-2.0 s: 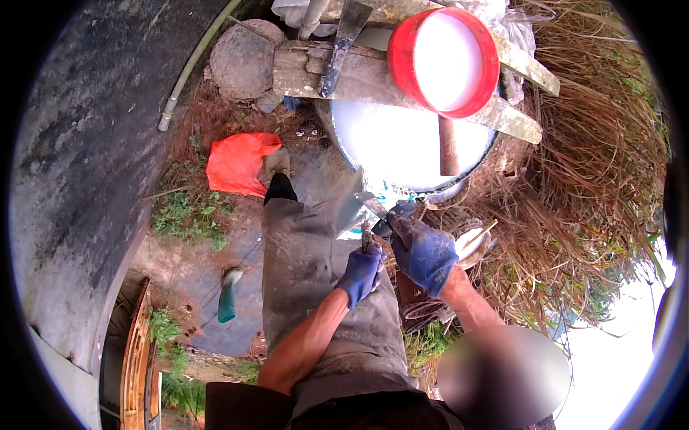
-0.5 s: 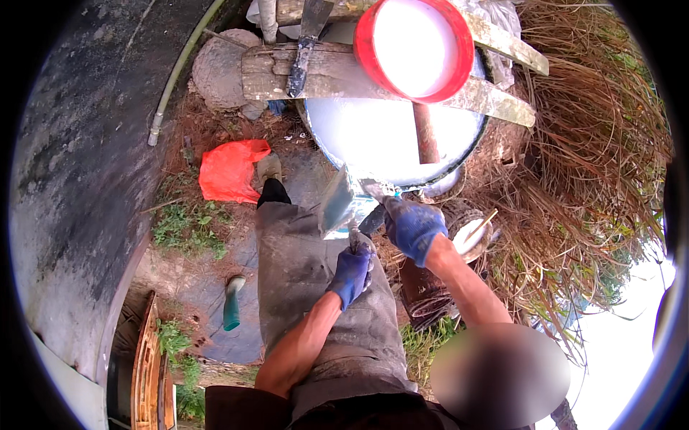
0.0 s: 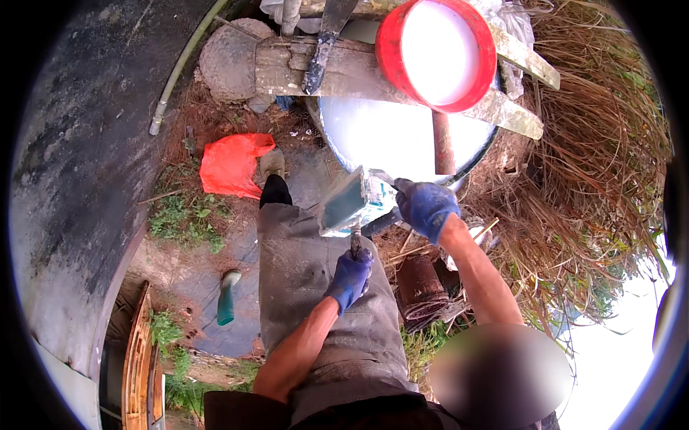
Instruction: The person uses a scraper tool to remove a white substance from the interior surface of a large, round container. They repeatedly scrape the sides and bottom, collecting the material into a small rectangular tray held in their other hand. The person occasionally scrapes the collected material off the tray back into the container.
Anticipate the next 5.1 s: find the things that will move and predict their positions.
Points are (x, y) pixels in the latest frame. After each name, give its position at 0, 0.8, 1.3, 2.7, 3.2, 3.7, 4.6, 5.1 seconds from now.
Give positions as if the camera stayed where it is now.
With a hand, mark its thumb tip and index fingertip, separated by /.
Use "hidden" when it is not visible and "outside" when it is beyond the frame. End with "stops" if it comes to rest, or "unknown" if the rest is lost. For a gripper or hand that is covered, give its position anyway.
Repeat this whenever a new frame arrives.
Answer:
small metal scraper with dark handle: (392, 183) (411, 201) (421, 236) (399, 221) (403, 222) (401, 218) (403, 215) (449, 189)
left hand: (370, 248)/(373, 260) (357, 248)/(359, 262) (362, 246)/(364, 261) (369, 246)/(372, 260) (367, 246)/(369, 259) (368, 247)/(369, 259) (365, 247)/(366, 258) (358, 245)/(361, 257)
right hand: (402, 195)/(403, 191) (422, 213)/(418, 202) (428, 257)/(429, 242) (403, 242)/(403, 230) (409, 245)/(408, 228) (408, 238)/(407, 224) (408, 236)/(408, 217) (454, 212)/(454, 197)

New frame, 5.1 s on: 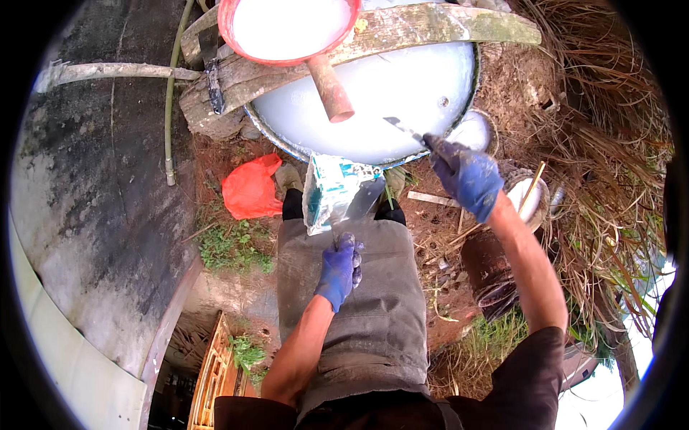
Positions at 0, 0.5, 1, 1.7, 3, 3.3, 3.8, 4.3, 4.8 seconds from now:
teal and white rectangular scoop with handle: (337, 192) (338, 192) (336, 192) (332, 186) (322, 187) (329, 187) stops
small metal scraper with dark handle: (420, 138) (382, 187) (388, 165) (405, 189) (389, 164) (386, 184) (394, 181) (363, 162) (366, 170)
left hand: (350, 233)/(360, 246) (352, 234)/(366, 246) (353, 235)/(363, 248) (340, 236)/(348, 249) (330, 241)/(333, 253) (330, 238)/(335, 251) (324, 240)/(331, 253) (331, 239)/(337, 253) (333, 240)/(337, 252)
right hand: (438, 163)/(433, 144) (396, 204)/(388, 195) (407, 189)/(402, 170) (423, 213)/(420, 193) (403, 181)/(401, 172) (405, 200)/(401, 186) (417, 192)/(408, 178) (381, 165)/(376, 163) (386, 187)/(387, 183)

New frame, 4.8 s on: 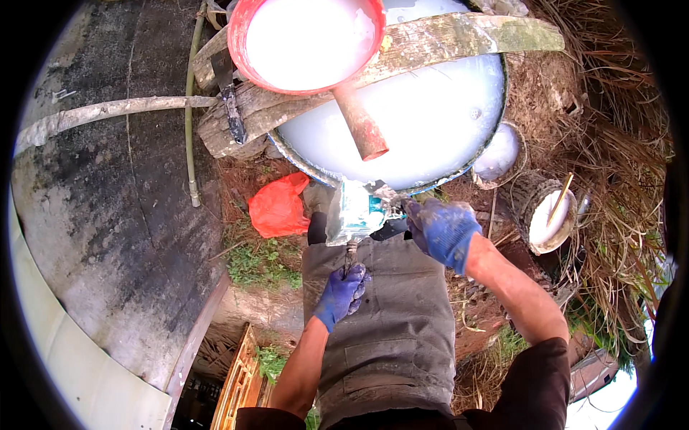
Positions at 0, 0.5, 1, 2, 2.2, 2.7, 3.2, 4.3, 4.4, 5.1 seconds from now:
teal and white rectangular scoop with handle: (356, 213) (361, 213) (354, 216) (349, 225) (354, 217) (330, 210) (372, 195) (379, 207) (378, 207) (385, 207)
small metal scraper with dark handle: (395, 199) (422, 170) (427, 218) (433, 264) (401, 252) (294, 229) (299, 229) (326, 226) (334, 228) (334, 238)
left hand: (362, 267)/(366, 279) (360, 267)/(367, 277) (363, 268)/(364, 267) (367, 278)/(363, 286) (370, 272)/(372, 278) (373, 249)/(378, 259) (396, 243)/(396, 256) (402, 245)/(402, 256) (404, 245)/(403, 256) (410, 244)/(410, 255)
right hand: (415, 217)/(417, 212) (438, 178)/(435, 172) (445, 233)/(439, 219) (473, 296)/(464, 269) (436, 284)/(435, 262) (313, 250)/(318, 240) (304, 245)/(313, 239) (332, 243)/(347, 238) (341, 250)/(356, 244) (333, 248)/(353, 248)

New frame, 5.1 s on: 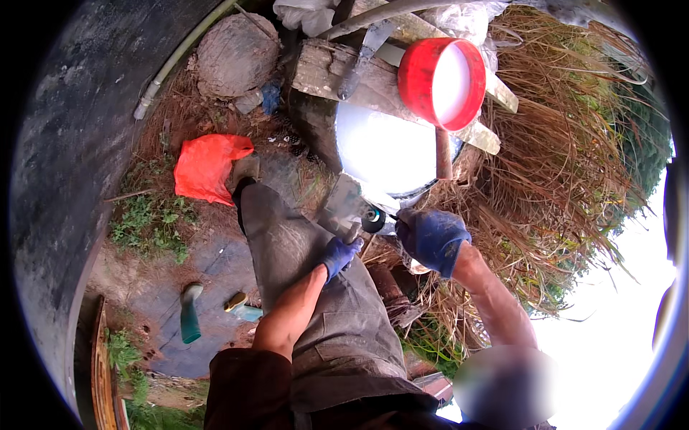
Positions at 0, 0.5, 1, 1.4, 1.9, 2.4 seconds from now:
teal and white rectangular scoop with handle: (348, 204) (349, 201) (349, 207) (345, 208) (347, 204) (323, 194)
small metal scraper with dark handle: (395, 217) (384, 212) (401, 202) (387, 216) (398, 216) (376, 196)
right hand: (403, 224)/(407, 228) (384, 232)/(385, 227) (410, 212)/(413, 211) (399, 240)/(398, 228) (411, 229)/(407, 218) (386, 208)/(388, 208)

